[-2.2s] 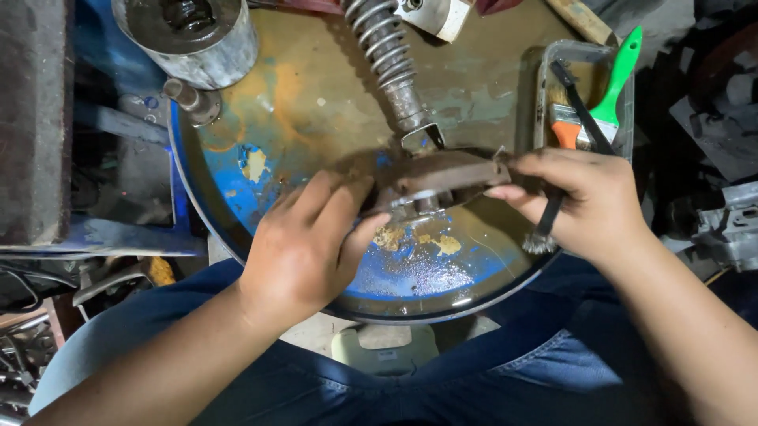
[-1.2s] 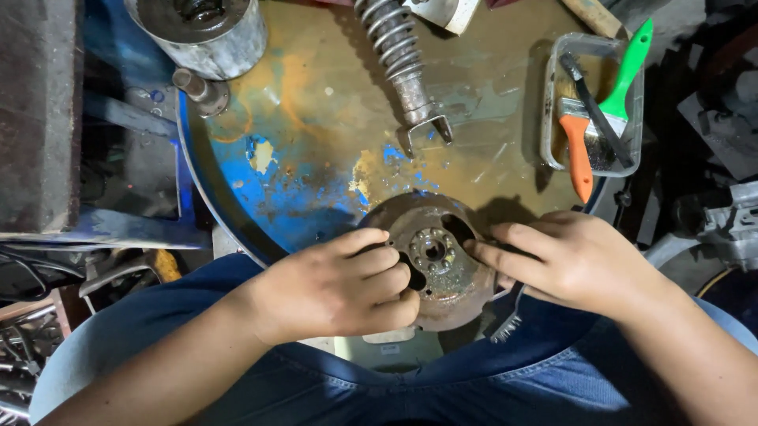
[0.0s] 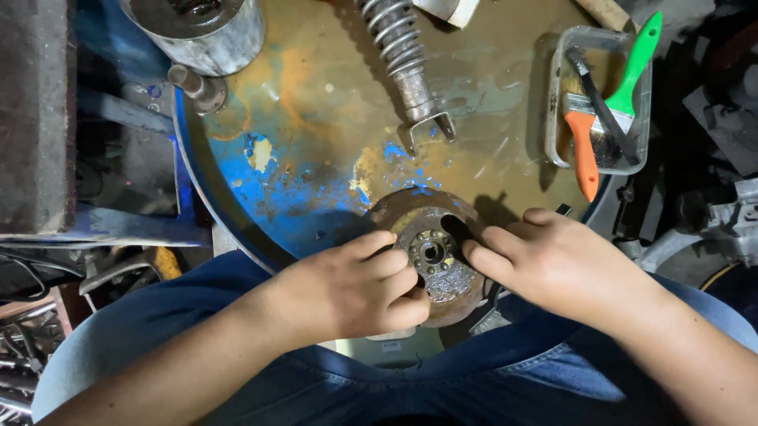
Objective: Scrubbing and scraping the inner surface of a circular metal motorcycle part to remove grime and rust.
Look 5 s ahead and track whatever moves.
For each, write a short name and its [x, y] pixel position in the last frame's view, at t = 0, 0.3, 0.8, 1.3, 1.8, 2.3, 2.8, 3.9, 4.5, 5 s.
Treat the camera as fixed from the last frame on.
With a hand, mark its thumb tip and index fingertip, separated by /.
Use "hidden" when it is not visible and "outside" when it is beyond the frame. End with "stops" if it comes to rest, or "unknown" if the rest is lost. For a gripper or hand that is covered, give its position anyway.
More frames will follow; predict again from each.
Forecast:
black-handled wire brush: [503, 284] [503, 282] [517, 273] [483, 220] [464, 234] [476, 186] [432, 222] [481, 179] [506, 193] [507, 211]
left hand: [408, 282]/[404, 298] [406, 282]/[408, 296] [403, 288]/[399, 301] [387, 219]/[387, 203] [382, 221]/[397, 220] [383, 217]/[392, 222] [380, 190]/[363, 210] [349, 200]/[370, 201] [358, 212]/[380, 207] [355, 215]/[387, 208]
right hand: [504, 245]/[473, 245] [500, 245]/[473, 246] [515, 270]/[500, 235] [479, 231]/[488, 228] [438, 246]/[457, 250] [460, 185]/[481, 190] [407, 235]/[420, 242] [461, 188]/[473, 181] [490, 199]/[494, 190] [489, 215]/[498, 209]

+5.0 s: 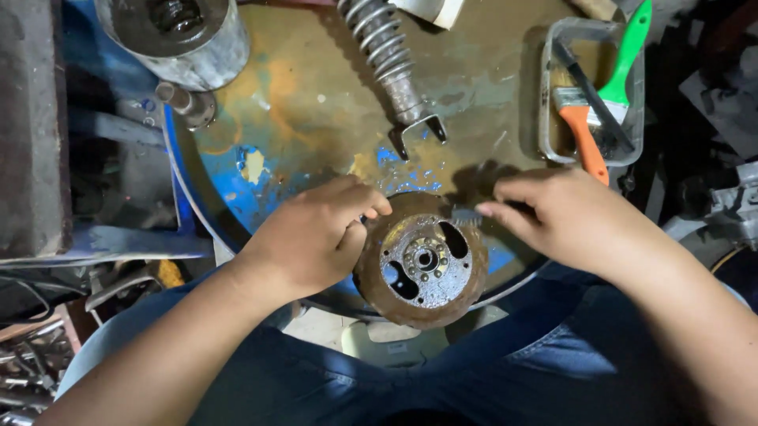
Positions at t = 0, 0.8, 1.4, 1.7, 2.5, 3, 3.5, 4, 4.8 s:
black-handled wire brush: [503, 211] [505, 223] [502, 221] [522, 234] [515, 239] [527, 220] [521, 225] [513, 253] [519, 257]
left hand: [350, 224]/[382, 215] [364, 225]/[388, 214] [393, 241]/[396, 218] [393, 244]/[396, 221] [394, 242]/[395, 220] stops
right hand: [485, 216]/[494, 210] [496, 254]/[494, 241] [488, 220]/[485, 211] [510, 240]/[519, 233] [498, 290]/[504, 288] [505, 261]/[505, 255] [499, 268]/[504, 261] [486, 292]/[499, 298] [500, 300]/[481, 283]

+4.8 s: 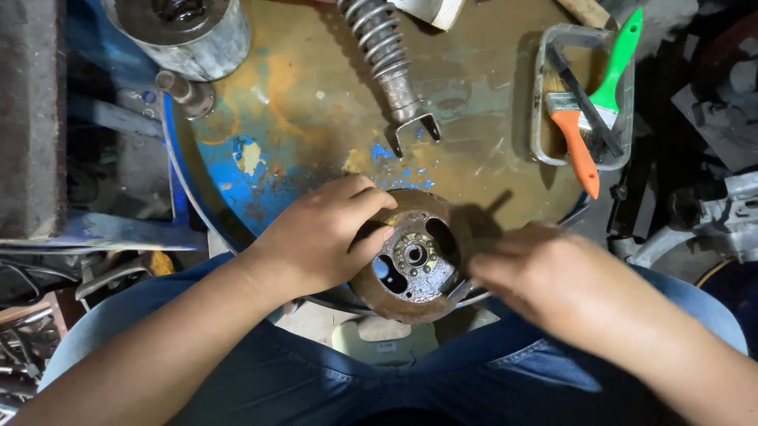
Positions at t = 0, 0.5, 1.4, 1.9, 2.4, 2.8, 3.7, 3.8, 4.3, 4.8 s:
black-handled wire brush: [509, 254] [484, 283] [475, 278] [484, 248] [468, 264] [484, 254] [489, 232] [504, 216] [463, 264] [479, 234]
left hand: [388, 231]/[390, 210] [376, 214]/[393, 207] [376, 215]/[392, 204] [376, 219]/[392, 207] [377, 222]/[391, 210] [379, 220]/[392, 209] [382, 226]/[395, 206] stops
right hand: [489, 295]/[471, 279] [454, 328]/[454, 326] [436, 315]/[464, 322] [439, 299]/[440, 291] [427, 313]/[428, 314] [437, 308]/[448, 307] [448, 298]/[448, 282] [458, 264]/[459, 243] [417, 311]/[443, 300] [431, 274]/[459, 269]

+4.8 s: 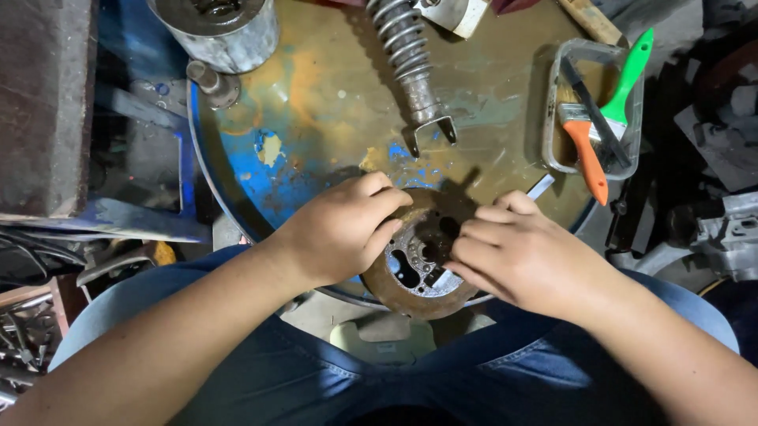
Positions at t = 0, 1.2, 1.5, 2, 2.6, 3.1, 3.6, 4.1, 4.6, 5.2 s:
black-handled wire brush: [493, 232] [508, 260] [502, 267] [543, 224] [516, 264] [514, 269] [522, 261] [507, 275] [520, 257] [505, 262]
left hand: [399, 222]/[410, 202] [398, 226]/[407, 207] [401, 225]/[409, 206] [401, 228]/[410, 207] [401, 227]/[411, 205] [400, 229]/[412, 204] [399, 232]/[411, 205] [398, 233]/[410, 204] [399, 239]/[411, 205] [407, 237]/[412, 199]
right hand: [445, 268]/[472, 265] [465, 302]/[486, 298] [460, 306]/[480, 303] [501, 246]/[519, 252] [471, 302]/[488, 297] [468, 313]/[500, 312] [476, 304]/[502, 302] [460, 323]/[491, 321] [468, 294]/[491, 286] [457, 300]/[483, 304]

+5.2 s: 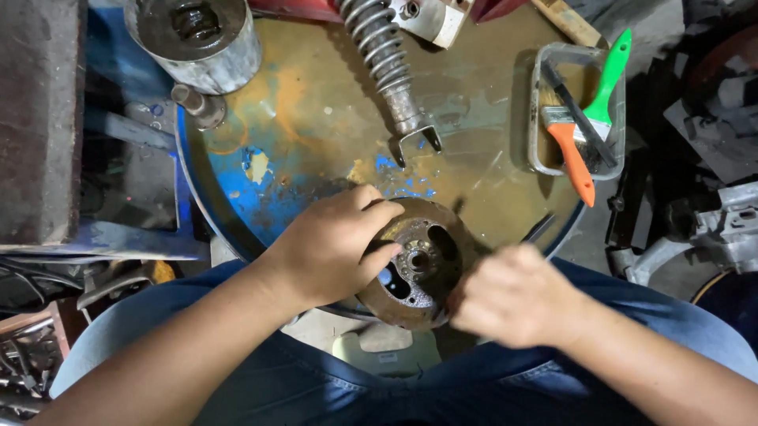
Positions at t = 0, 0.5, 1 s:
black-handled wire brush: [494, 270] [499, 213] [468, 238]
left hand: [397, 248]/[400, 209] [393, 263]/[396, 203] [382, 262]/[383, 209]
right hand: [447, 310]/[474, 313] [464, 240]/[485, 213] [451, 252]/[450, 197]

